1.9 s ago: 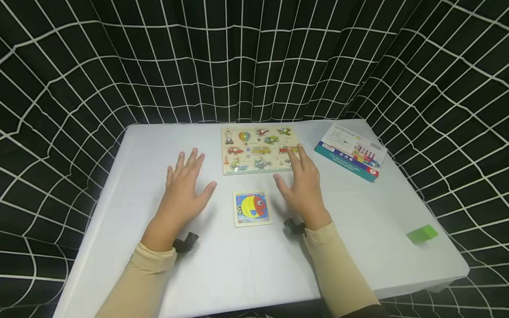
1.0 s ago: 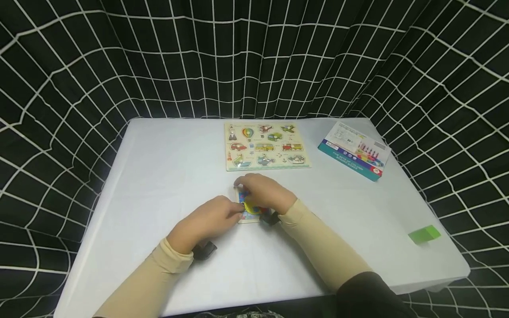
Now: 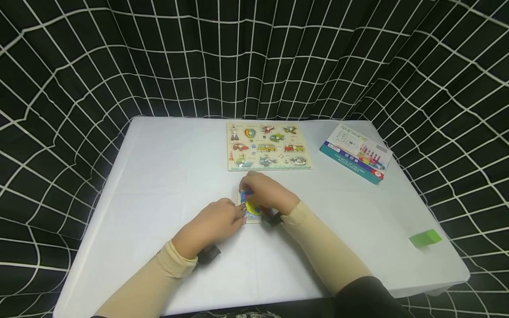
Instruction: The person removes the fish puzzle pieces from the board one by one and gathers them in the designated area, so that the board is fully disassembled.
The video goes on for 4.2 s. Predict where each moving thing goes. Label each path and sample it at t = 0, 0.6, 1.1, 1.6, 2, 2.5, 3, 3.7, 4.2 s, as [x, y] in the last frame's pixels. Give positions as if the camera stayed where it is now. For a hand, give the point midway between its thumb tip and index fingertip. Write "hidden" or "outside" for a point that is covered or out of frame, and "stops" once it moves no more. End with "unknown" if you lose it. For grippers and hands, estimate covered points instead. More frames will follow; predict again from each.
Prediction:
blue corner puzzle piece with yellow tip: [245, 195] [245, 197] [250, 190] [282, 187] [281, 189] hidden hidden [282, 190] [282, 190]
blue, yellow and red edge puzzle piece: [255, 196] [255, 196] [255, 196] [255, 196] [255, 196] [255, 196] [253, 196] [252, 195] [294, 184]
right hand: [249, 196] [253, 195] [256, 188] [287, 183] [284, 187] [265, 188] [255, 196] [257, 196] [300, 179]

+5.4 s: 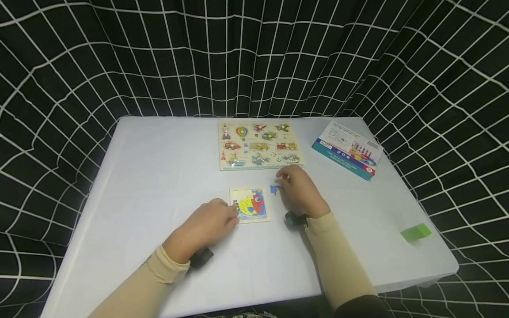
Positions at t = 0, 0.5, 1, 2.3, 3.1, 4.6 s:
blue and red corner puzzle piece with fish eye: [258, 195] [256, 196] [256, 195] [306, 188] stops
right hand: [283, 181] [259, 199] [259, 199] [310, 186] [256, 196] [249, 202]

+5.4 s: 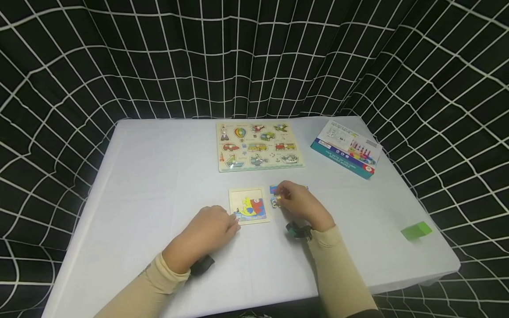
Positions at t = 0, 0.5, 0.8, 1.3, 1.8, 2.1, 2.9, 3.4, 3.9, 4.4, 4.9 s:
yellow fish body puzzle piece: [247, 206] [247, 206] [247, 206] [247, 204] [247, 204] [248, 203] [268, 191] [292, 201] stops
right hand: [283, 199] [281, 199] [257, 201] [254, 205] [253, 205] [254, 204] [275, 191] [300, 197] [298, 198] [259, 206] [260, 206]

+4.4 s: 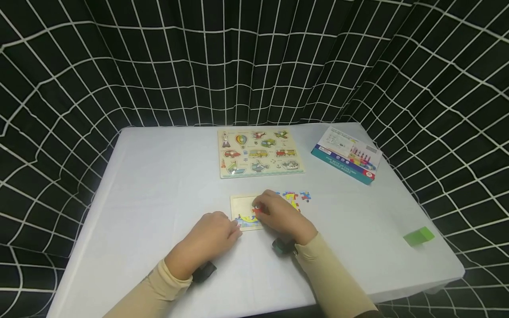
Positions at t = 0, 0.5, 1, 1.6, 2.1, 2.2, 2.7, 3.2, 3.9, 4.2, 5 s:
red fish mouth puzzle piece: [257, 210] [257, 210] [283, 195] [307, 207] stops
light blue corner puzzle piece: [241, 223] [241, 223] [241, 223] [241, 223] [241, 223] [241, 223] [240, 221] [241, 221] [280, 214] [282, 221] hidden
right hand: [260, 211] [261, 211] [289, 193] [313, 205] [308, 202] [294, 201] [246, 221] [247, 220] [287, 208] [291, 217] [252, 220]

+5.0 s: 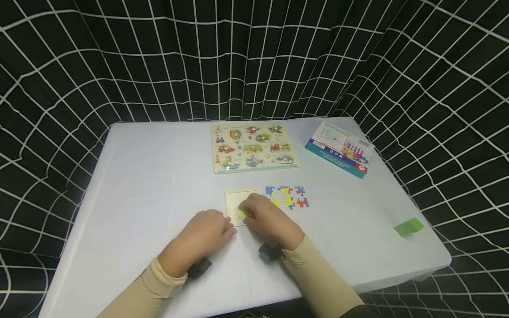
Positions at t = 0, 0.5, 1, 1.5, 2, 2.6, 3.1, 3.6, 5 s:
yellow and blue fish belly puzzle piece: [243, 215] [244, 215] [259, 204] [292, 213] stops
blue corner puzzle piece with red tab: [257, 214] [257, 214] [257, 214] [257, 214] [257, 214] [257, 214] [256, 213] [256, 212] [308, 214]
right hand: [248, 215] [248, 217] [264, 204] [299, 212] [300, 211] [301, 212] [260, 213] [260, 216] [313, 212]

